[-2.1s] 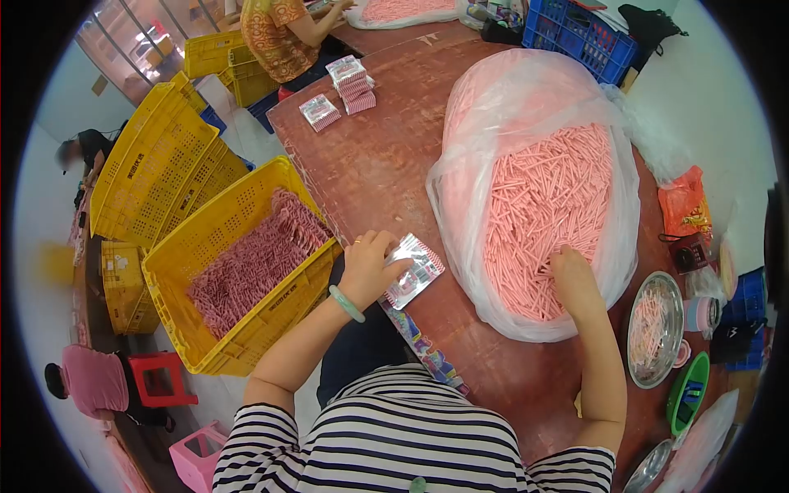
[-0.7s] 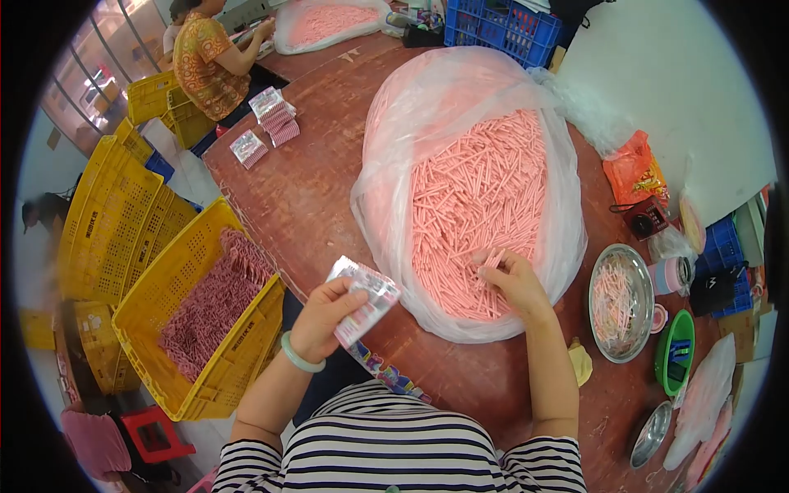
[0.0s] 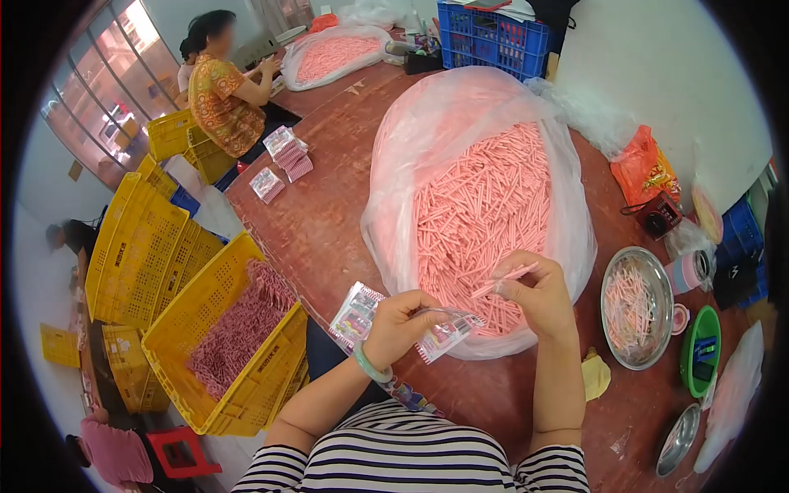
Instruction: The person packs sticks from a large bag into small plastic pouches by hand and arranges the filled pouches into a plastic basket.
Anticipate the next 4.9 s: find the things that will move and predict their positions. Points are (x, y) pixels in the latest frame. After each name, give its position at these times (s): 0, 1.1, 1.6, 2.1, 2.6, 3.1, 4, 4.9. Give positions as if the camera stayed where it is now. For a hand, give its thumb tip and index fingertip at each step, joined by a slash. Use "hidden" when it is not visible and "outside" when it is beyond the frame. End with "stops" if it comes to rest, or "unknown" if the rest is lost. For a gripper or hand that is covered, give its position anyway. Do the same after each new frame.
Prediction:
small silver and pink plastic pouch: (446, 334) (478, 311) (449, 282) (447, 284) (459, 292) (459, 304) stops
left hand: (441, 316)/(443, 313) (465, 300)/(471, 287) (443, 279)/(453, 267) (431, 274)/(451, 268) (446, 281)/(464, 280) (444, 287)/(469, 284) (444, 296)/(470, 294) (447, 294)/(467, 287)
right hand: (495, 289)/(497, 275) (494, 296)/(496, 252) (517, 284)/(518, 280) (511, 285)/(510, 279) (500, 293)/(496, 285) (502, 293)/(500, 279) (500, 292)/(497, 280) (508, 276)/(507, 267)

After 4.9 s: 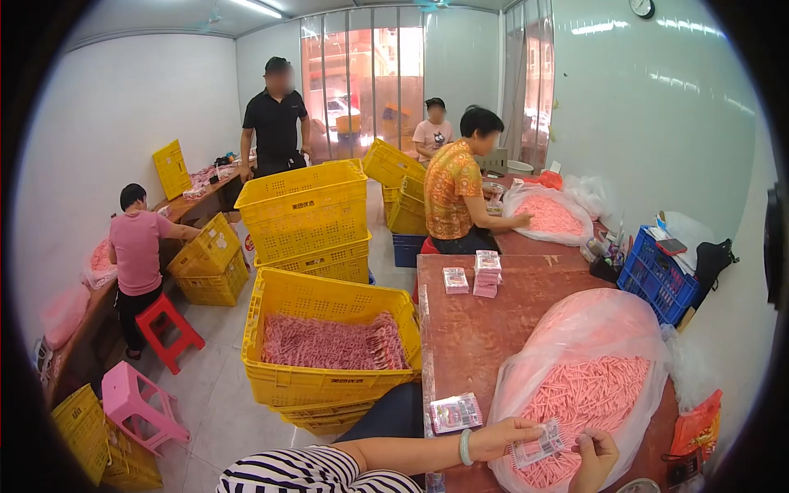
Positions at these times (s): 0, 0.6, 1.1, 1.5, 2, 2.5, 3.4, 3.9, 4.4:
small silver and pink plastic pouch: (538, 444) (537, 448) (534, 462) (542, 458) (543, 458) (544, 458) outside outside outside
pink stick: (574, 445) (599, 447) (620, 447) (605, 448) (586, 448) hidden hidden hidden hidden
left hand: (540, 431)/(551, 435) (543, 435)/(551, 440) (541, 451)/(549, 454) (543, 446)/(551, 452) (545, 442)/(550, 451) (542, 440)/(551, 441) outside outside outside
right hand: (582, 437)/(584, 432) (681, 474)/(683, 474) (630, 448)/(634, 445) (621, 453)/(625, 453) (588, 450)/(596, 441) (561, 452)/(562, 448) unknown

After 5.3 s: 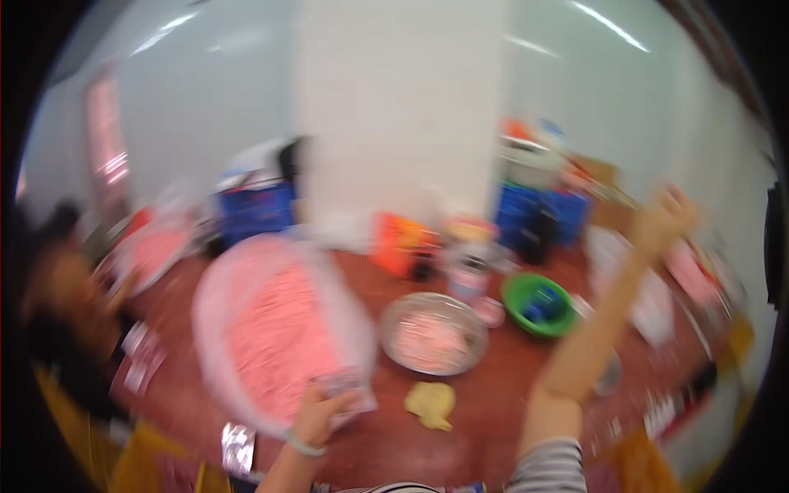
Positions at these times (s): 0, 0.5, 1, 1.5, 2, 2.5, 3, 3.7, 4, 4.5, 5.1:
small silver and pink plastic pouch: (343, 394) (381, 394) (387, 393) (381, 394) (326, 393) (263, 417) (141, 446) hidden hidden hidden hidden
left hand: (354, 395)/(358, 386) (385, 393)/(386, 378) (388, 393)/(389, 377) (382, 391)/(386, 377) (325, 390)/(331, 378) (263, 415)/(266, 406) (142, 443)/(141, 443) (173, 465)/(174, 467) (153, 458)/(153, 460) (165, 437)/(165, 434) (237, 438)/(224, 432)
right hand: (663, 187)/(671, 190) (734, 222)/(736, 220) (743, 222)/(745, 221) (746, 216)/(748, 214) (351, 331)/(348, 322) (264, 406)/(262, 403) (246, 393)/(243, 391) (290, 347)/(289, 344) (303, 352)/(299, 346) (314, 366)/(310, 362) (319, 374)/(313, 374)

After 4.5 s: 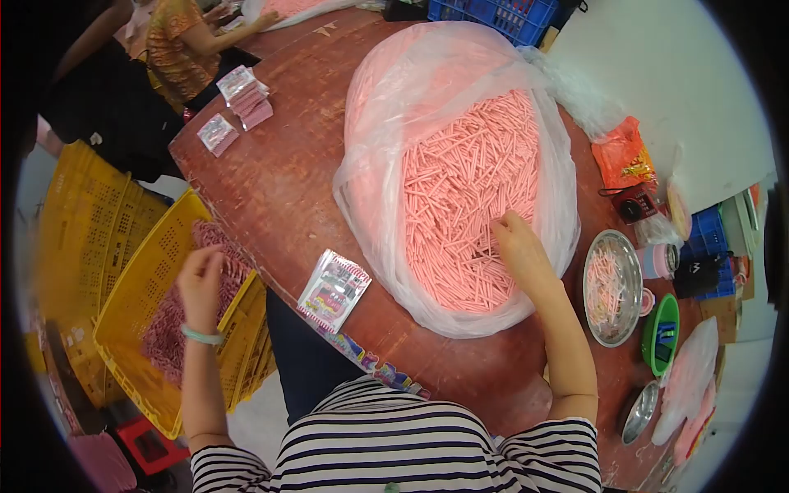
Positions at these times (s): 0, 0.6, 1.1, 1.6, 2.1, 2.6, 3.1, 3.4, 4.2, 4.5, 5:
small silver and pink plastic pouch: (333, 290) (338, 288) (337, 289) (360, 297) (445, 309) (456, 306) (467, 301) (483, 292) (490, 257) (486, 279) (177, 255)
small bunch of pink sticks: hidden hidden hidden (504, 240) (513, 256) (520, 269) (516, 264) (516, 265) hidden hidden hidden
left hand: (217, 255)/(219, 248) (336, 286)/(320, 269) (321, 274)/(317, 269) (359, 284)/(360, 280) (441, 295)/(443, 288) (458, 292)/(459, 285) (469, 288)/(470, 277) (477, 280)/(481, 268) (485, 253)/(488, 244) (461, 287)/(468, 274) (174, 244)/(171, 243)
right hand: (504, 242)/(500, 233) (499, 253)/(492, 248) (498, 252)/(493, 249) (496, 245)/(493, 238) (506, 260)/(505, 247) (507, 277)/(507, 265) (501, 276)/(499, 264) (523, 258)/(512, 237) (514, 257)/(516, 218) (497, 283)/(493, 243) (502, 241)/(503, 216)

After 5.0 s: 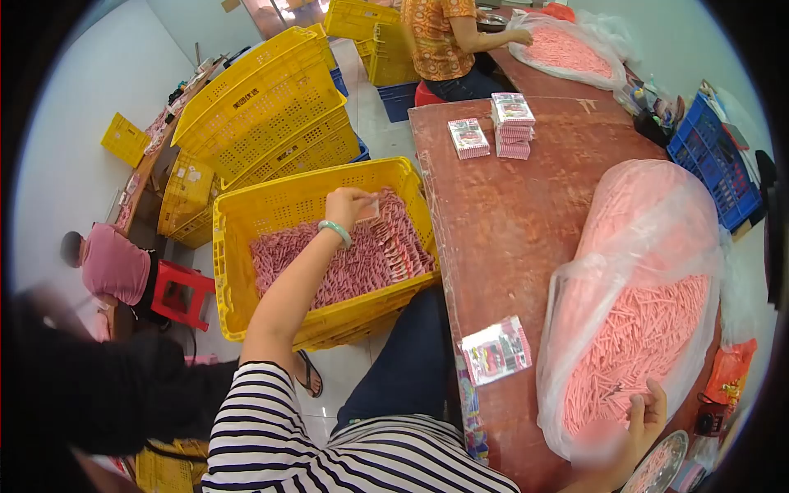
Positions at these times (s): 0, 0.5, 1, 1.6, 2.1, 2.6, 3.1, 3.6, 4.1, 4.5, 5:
small silver and pink plastic pouch: (496, 351) (496, 351) (496, 351) (496, 351) (499, 352) (503, 339) (495, 361) (523, 393) (540, 410) (545, 420) (581, 446)
left hand: (373, 200)/(370, 196) (378, 213)/(377, 212) (370, 190)/(366, 188) (501, 338)/(504, 322) (506, 344)/(502, 331) (507, 328)/(512, 322) (508, 349)/(515, 348) (537, 383)/(541, 384) (556, 407)/(562, 400) (561, 416)/(563, 413) (593, 446)/(600, 446)
right hand: (636, 400)/(649, 382) (640, 396)/(649, 385) (635, 412)/(643, 401) (625, 400)/(623, 393) (622, 402)/(620, 398) (624, 401)/(622, 395) (635, 401)/(634, 394) (619, 392)/(623, 389) (611, 395)/(624, 381) (620, 396)/(626, 389) (619, 382)/(624, 382)

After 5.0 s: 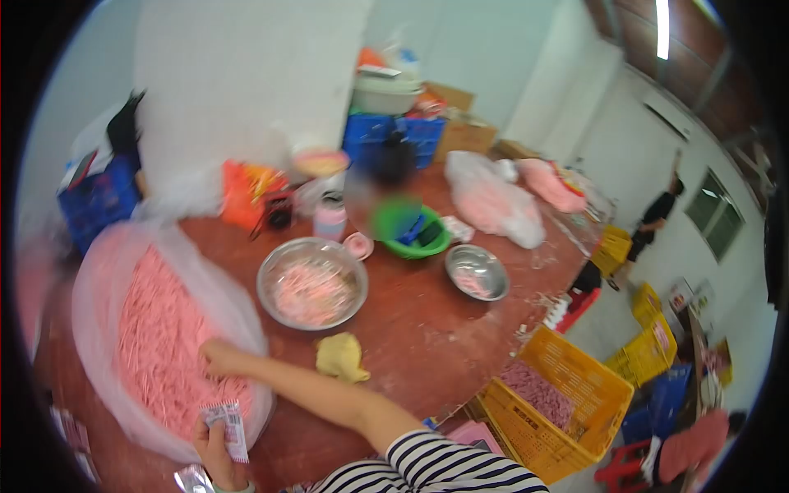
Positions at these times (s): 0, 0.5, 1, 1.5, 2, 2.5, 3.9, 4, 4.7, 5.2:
small silver and pink plastic pouch: (227, 430) (238, 418) (239, 411) (210, 424) (196, 410) (197, 400) (179, 399) (179, 405) hidden hidden
small bunch of pink sticks: hidden hidden hidden (187, 344) (161, 357) (171, 362) hidden hidden hidden hidden
left hand: (219, 423)/(217, 417) (230, 409)/(229, 400) (234, 405)/(231, 392) (197, 421)/(195, 410) (183, 415)/(188, 413) (184, 405)/(188, 401) (178, 405)/(163, 384) (181, 411)/(166, 391) unknown
right hand: (209, 368)/(209, 362) (207, 356)/(208, 353) (205, 366)/(206, 360) (185, 354)/(187, 350) (156, 358)/(155, 352) (173, 374)/(167, 368) (166, 381)/(155, 380) (164, 389)/(154, 389) (178, 377)/(170, 374) (182, 370)/(182, 364)

